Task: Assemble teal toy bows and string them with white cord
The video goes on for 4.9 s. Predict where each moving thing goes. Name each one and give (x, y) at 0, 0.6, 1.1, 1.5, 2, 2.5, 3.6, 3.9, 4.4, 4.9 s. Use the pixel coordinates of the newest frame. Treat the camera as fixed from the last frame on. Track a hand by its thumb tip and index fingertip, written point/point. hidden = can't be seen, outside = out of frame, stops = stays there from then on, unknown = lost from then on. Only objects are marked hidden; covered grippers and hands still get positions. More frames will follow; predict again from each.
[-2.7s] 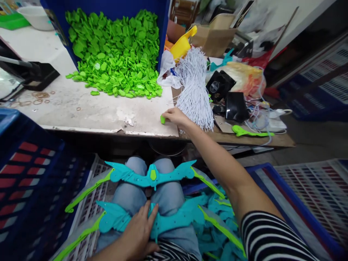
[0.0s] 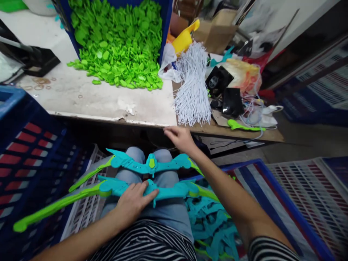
teal toy bow with green tips: (152, 191) (151, 191) (151, 195) (147, 196) (143, 198) (146, 200) (148, 194) (147, 195) (151, 198) (146, 197)
small green plastic cap: hidden (161, 87) (158, 116) (151, 186) (145, 192) (146, 195) (147, 192) (146, 193) (142, 192) (142, 192)
white cord: hidden hidden hidden hidden hidden hidden (201, 116) (213, 132) (212, 158) (204, 159)
left hand: (144, 200)/(156, 191) (144, 206)/(157, 190) (151, 187)/(153, 179) (150, 183)/(150, 187) (150, 186)/(148, 189) (152, 188)/(148, 189) (153, 187)/(150, 182) (150, 185)/(146, 177) (201, 221)/(196, 226) (207, 218)/(209, 220)
right hand: (165, 133)/(160, 132) (162, 90)/(159, 89) (155, 115)/(156, 112) (151, 192)/(148, 184) (145, 199)/(143, 193) (143, 197)/(148, 183) (196, 121)/(198, 120) (205, 146)/(209, 149) (228, 224)/(221, 220) (224, 221)/(217, 213)

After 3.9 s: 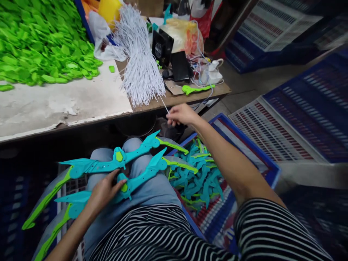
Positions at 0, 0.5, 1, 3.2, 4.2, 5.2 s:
teal toy bow with green tips: (124, 188) (125, 191) (123, 191) (124, 191) (123, 200) (123, 200)
small green plastic cap: (124, 187) (122, 195) stops
white cord: (164, 104) (180, 129) (176, 134) (185, 202) stops
white cord: hidden hidden hidden hidden (174, 123) (151, 154)
left hand: (124, 178)/(121, 171) (179, 186)/(177, 191) (187, 180)/(189, 181) (135, 190)/(136, 183) (180, 159)/(179, 161) (116, 153)/(115, 157)
right hand: (163, 120)/(168, 122) (201, 177)/(197, 176) (198, 176)/(193, 172) unknown

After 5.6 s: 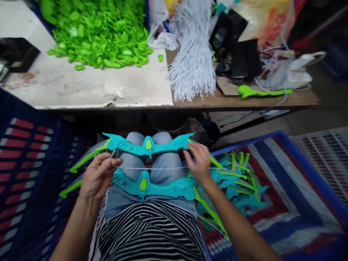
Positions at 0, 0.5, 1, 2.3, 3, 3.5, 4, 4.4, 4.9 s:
teal toy bow with green tips: (148, 147) (144, 142) (145, 143) (132, 151) (129, 153) (147, 149) (152, 149) (156, 151) (157, 152)
white cord: (152, 168) (109, 170) (103, 167) (97, 170) (120, 173) (134, 159) (145, 153) (151, 155) (153, 155)
left hand: (111, 159)/(109, 155) (65, 162)/(70, 165) (60, 157)/(66, 158) (59, 153)/(64, 148) (67, 164)/(69, 158) (73, 158)/(82, 154) (58, 158)/(61, 153) (65, 163)/(65, 158) (64, 164)/(66, 157)
right hand: (183, 154)/(182, 146) (134, 150)/(129, 141) (134, 147)/(132, 141) (136, 151)/(133, 144) (63, 163)/(71, 164) (58, 123)/(65, 128) (62, 158)/(63, 157) (63, 157)/(57, 152) (61, 157)/(67, 155)

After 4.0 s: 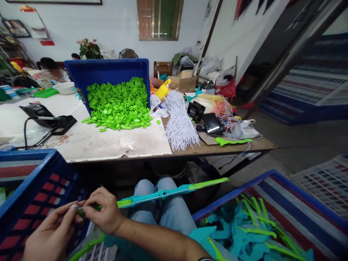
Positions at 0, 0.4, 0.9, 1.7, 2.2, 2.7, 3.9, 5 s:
teal toy bow with green tips: (162, 194) (166, 196) (167, 196) (153, 203) (142, 214) stops
teal toy bow with green tips: (152, 245) (152, 245) (152, 245) (152, 245) (158, 256) outside outside outside
white cord: hidden hidden hidden hidden hidden outside outside (103, 198)
white cord: (158, 198) (163, 199) (165, 199) (171, 232) (141, 246) stops
left hand: (78, 209)/(76, 204) (87, 213)/(82, 209) (85, 215)/(83, 208) (92, 215)/(94, 209) outside outside (51, 257)/(51, 258) (77, 230)/(87, 220)
right hand: (80, 209)/(80, 209) (82, 208)/(76, 203) (81, 207)/(83, 206) (102, 203)/(100, 207) outside outside/(65, 259) (88, 259)/(83, 241) unknown

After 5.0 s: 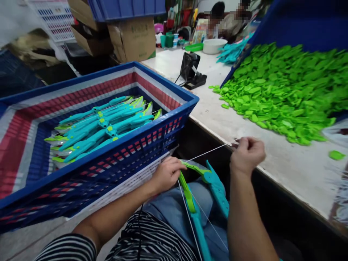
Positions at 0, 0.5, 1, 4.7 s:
teal toy bow with green tips: (206, 254) (212, 257) (221, 260) hidden
white cord: (191, 161) (189, 221) (200, 232) hidden
left hand: (182, 166)/(190, 168) (178, 152)/(178, 154) (191, 159)/(184, 160) (86, 112)/(83, 113)

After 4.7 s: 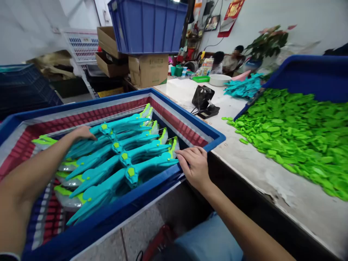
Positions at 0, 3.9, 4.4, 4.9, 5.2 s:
right hand: (178, 154)/(173, 152) outside outside outside unknown

